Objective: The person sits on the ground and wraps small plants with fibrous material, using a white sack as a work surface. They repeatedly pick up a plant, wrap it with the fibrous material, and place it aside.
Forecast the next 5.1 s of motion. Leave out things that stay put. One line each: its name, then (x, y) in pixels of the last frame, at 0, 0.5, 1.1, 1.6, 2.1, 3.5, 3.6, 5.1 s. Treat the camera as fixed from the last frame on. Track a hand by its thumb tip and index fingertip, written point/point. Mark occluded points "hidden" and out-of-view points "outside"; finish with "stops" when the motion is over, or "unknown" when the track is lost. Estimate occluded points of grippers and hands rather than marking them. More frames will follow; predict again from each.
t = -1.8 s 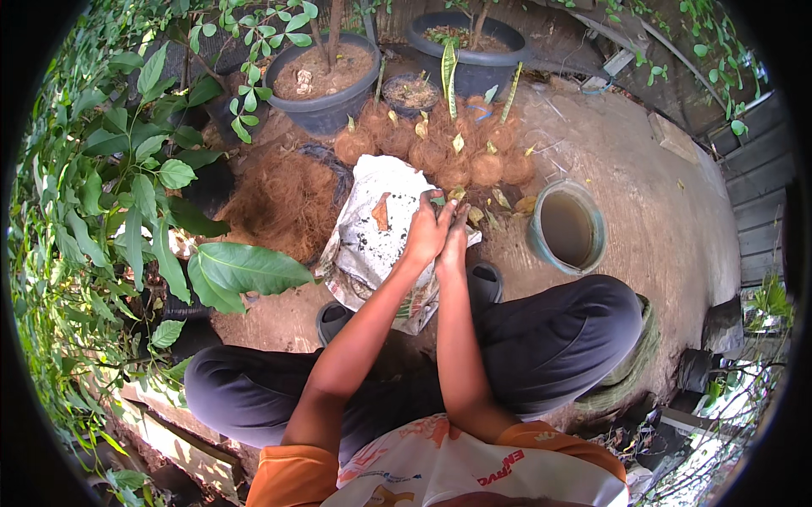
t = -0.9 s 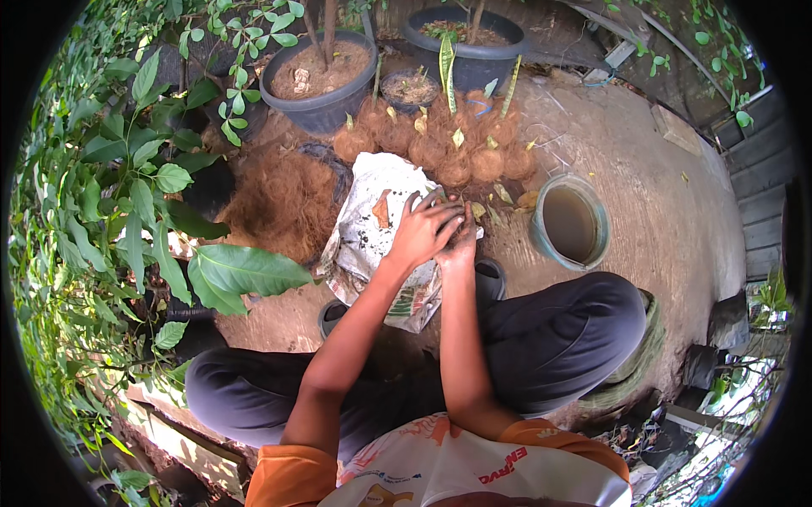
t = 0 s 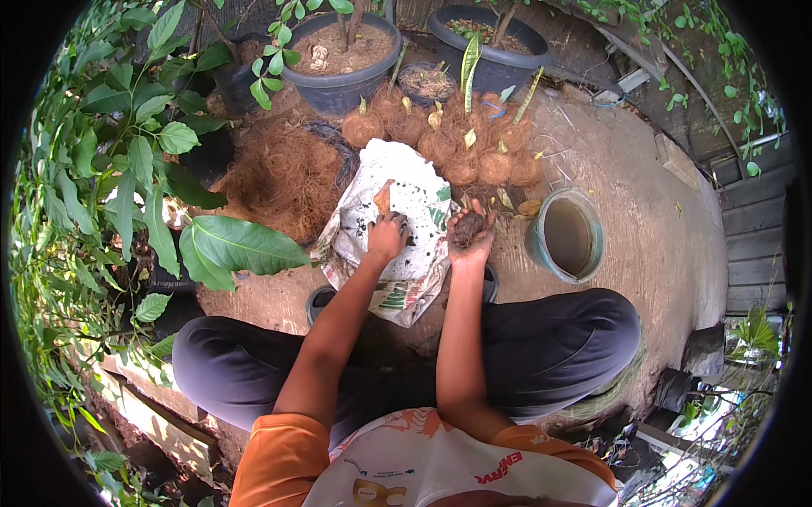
small plant with soil root ball: (468, 228) (449, 224) (424, 216) (410, 202) (423, 206) (423, 220) (421, 217) (400, 200)
left hand: (407, 228)/(404, 215) (409, 250)/(413, 242) (397, 209)/(393, 204) (408, 196)/(407, 186) (432, 207)/(415, 186) (431, 235)/(430, 209) (430, 235)/(428, 207) (393, 169)/(384, 163)
right hand: (490, 210)/(476, 202) (461, 203)/(452, 194) (441, 193)/(430, 194) (426, 189)/(413, 180) (426, 206)/(424, 187) (434, 193)/(417, 185) (434, 193)/(417, 185) (421, 186)/(403, 175)

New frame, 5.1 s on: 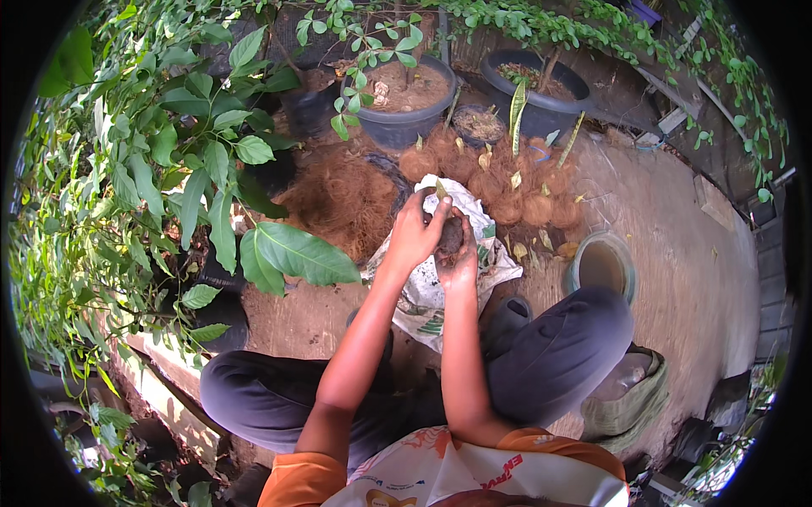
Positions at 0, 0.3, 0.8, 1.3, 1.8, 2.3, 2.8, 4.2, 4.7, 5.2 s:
small plant with soil root ball: (448, 232) (452, 239) (442, 248) (453, 244) (449, 226) (462, 238) (470, 242) (445, 238) stops
left hand: (444, 203)/(437, 197) (463, 240)/(465, 221) (449, 245)/(448, 237) (454, 238)/(445, 208) (461, 212)/(454, 212) (457, 211)/(459, 219) (480, 234)/(476, 225) (455, 240)/(456, 233) (457, 238)/(462, 227) (453, 238)/(452, 228)
right hand: (468, 220)/(452, 210) (464, 224)/(445, 212) (469, 231)/(438, 221) (480, 229)/(452, 218) (483, 225)/(471, 205) (482, 224)/(478, 212) (506, 235)/(490, 218) (462, 233)/(447, 223) (465, 232)/(451, 222) (472, 226)/(446, 220)

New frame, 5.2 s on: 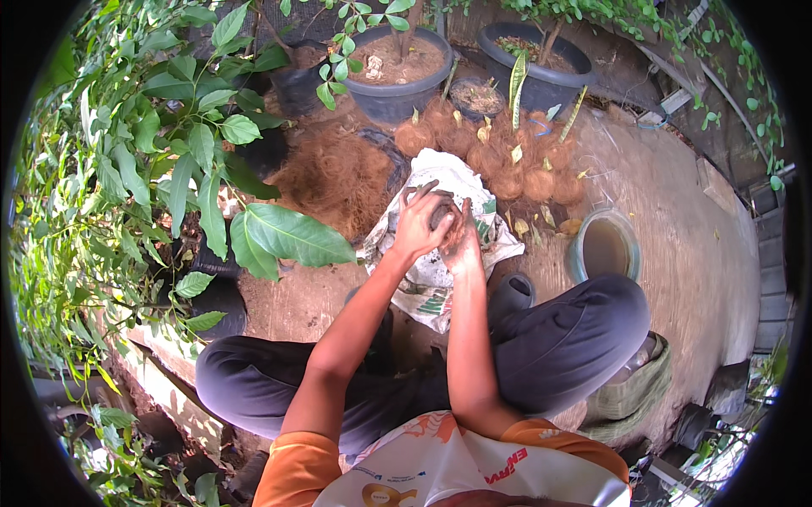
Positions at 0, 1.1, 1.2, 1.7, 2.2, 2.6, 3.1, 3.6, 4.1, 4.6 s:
small plant with soil root ball: (443, 218) (469, 225) (469, 226) (475, 227) (472, 228) (469, 226) (462, 211) (480, 212) (473, 203) (451, 196)
tuft of brown coconut fiber: hidden hidden hidden (273, 189) (269, 162) (258, 155) (423, 155) (464, 196) (448, 207) (441, 198)
left hand: (452, 214)/(451, 204) (261, 191)/(254, 192) (273, 184)/(261, 184) (280, 186)/(278, 194) (263, 170)/(265, 166) (252, 146)/(253, 141) (418, 170)/(403, 148) (458, 214)/(443, 197) (429, 184)/(444, 193) (438, 173)/(436, 177)
right hand: (471, 202)/(444, 196) (482, 211)/(473, 206) (483, 212)/(474, 207) (489, 214)/(480, 209) (486, 216)/(478, 210) (484, 212)/(474, 207) (479, 208)/(476, 193) (493, 208)/(496, 196) (471, 204)/(484, 192) (457, 202)/(457, 185)

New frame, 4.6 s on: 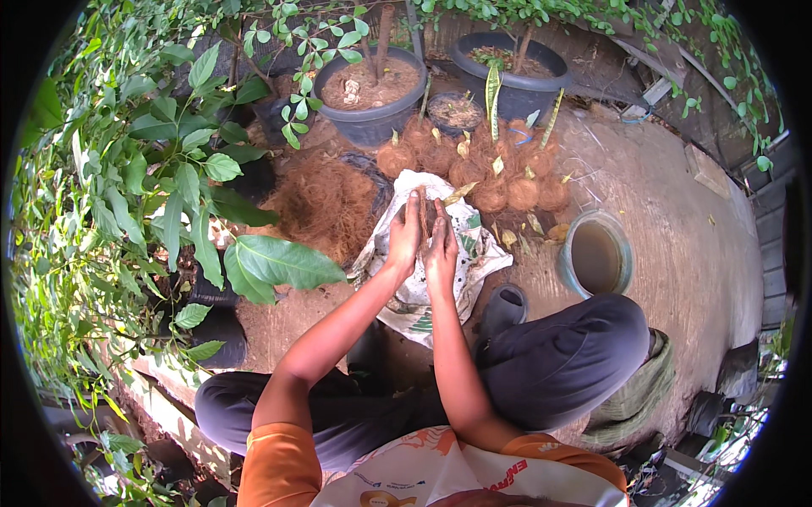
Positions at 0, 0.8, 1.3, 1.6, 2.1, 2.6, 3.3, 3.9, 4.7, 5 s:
small plant with soil root ball: (431, 215) (384, 182) (392, 187) (438, 216) (460, 228) (460, 232) (433, 231) (439, 225) (467, 242) (429, 222)
tuft of brown coconut fiber: (421, 218) (384, 203) (391, 209) (414, 207) (456, 228) (457, 232) (433, 235) (436, 224) (464, 244) (433, 224)
left hand: (415, 194)/(417, 198) (360, 169)/(384, 167) (372, 173)/(382, 175) (420, 201)/(410, 192) (448, 220)/(446, 203) (433, 208)/(422, 187) (432, 205)/(436, 205) (451, 217)/(426, 204) (476, 253)/(464, 232) (430, 201)/(424, 202)
right hand: (437, 221)/(437, 204) (396, 230)/(397, 223) (411, 229)/(401, 220) (458, 221)/(439, 205) (486, 224)/(468, 207) (471, 221)/(466, 210) (459, 219)/(456, 202) (464, 222)/(458, 207) (513, 226)/(484, 207) (498, 225)/(472, 210)

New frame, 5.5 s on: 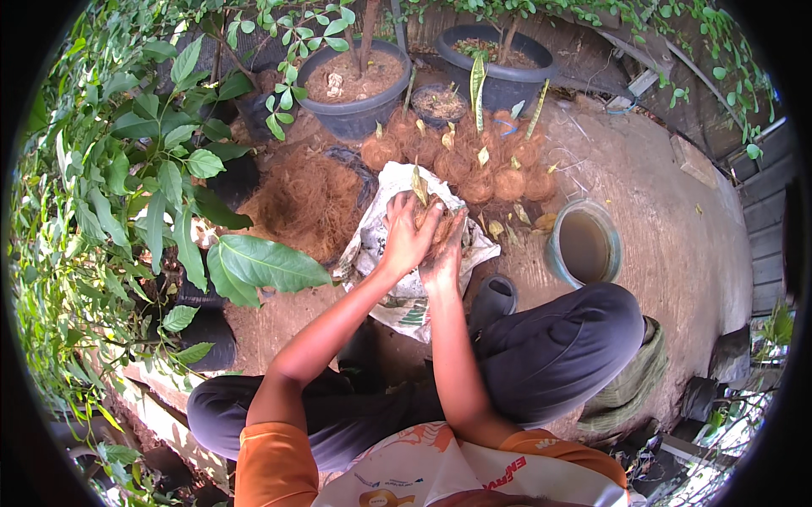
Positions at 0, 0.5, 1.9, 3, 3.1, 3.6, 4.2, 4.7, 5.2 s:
small plant with soil root ball: (431, 223) (443, 228) (418, 210) (457, 226) (457, 233) (457, 228) (462, 233) (461, 222) (482, 232)
tuft of brown coconut fiber: (434, 226) (443, 231) (420, 211) (453, 226) (453, 233) (455, 228) (460, 233) (458, 222) (480, 232)
left hand: (436, 210)/(422, 201) (429, 216)/(423, 204) (399, 190)/(416, 187) (457, 244)/(452, 211) (452, 243)/(449, 211) (454, 241)/(451, 214) (448, 228)/(445, 199) (463, 228)/(457, 202) (449, 181)/(446, 171)
right hand: (456, 216)/(438, 202) (461, 217)/(450, 206) (478, 207)/(462, 189) (463, 216)/(465, 203) (460, 216)/(466, 201) (464, 213)/(465, 202) (473, 216)/(468, 210) (474, 216)/(471, 211) (499, 217)/(492, 213)

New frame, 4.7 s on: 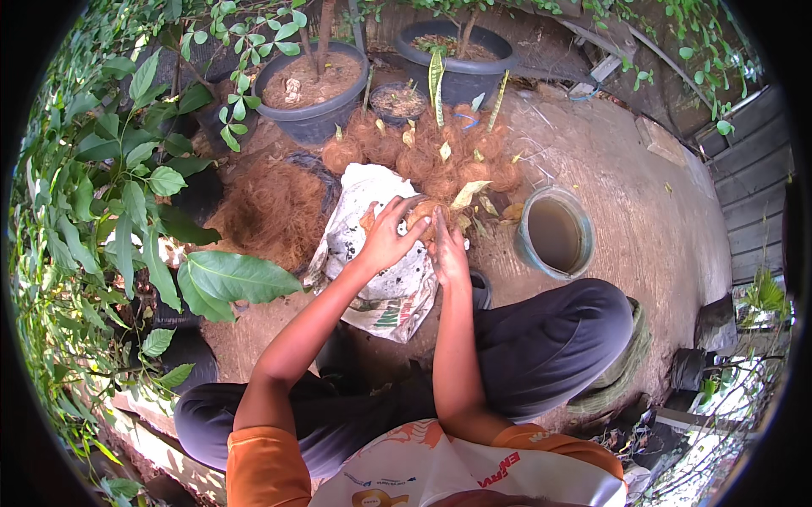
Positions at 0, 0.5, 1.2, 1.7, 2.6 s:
small plant with soil root ball: (426, 219) (450, 227) (479, 139) (469, 130) (468, 122)
tuft of brown coconut fiber: (424, 219) (447, 227) (477, 141) (467, 133) (468, 125)
left hand: (429, 225)/(421, 199) (411, 179)/(408, 170) (396, 129)/(389, 122) (380, 130)/(378, 126) (379, 128)/(378, 123)
right hand: (440, 212)/(436, 207) (465, 211)/(458, 207) (465, 127)/(482, 132) (454, 114)/(474, 108) (467, 125)/(478, 111)

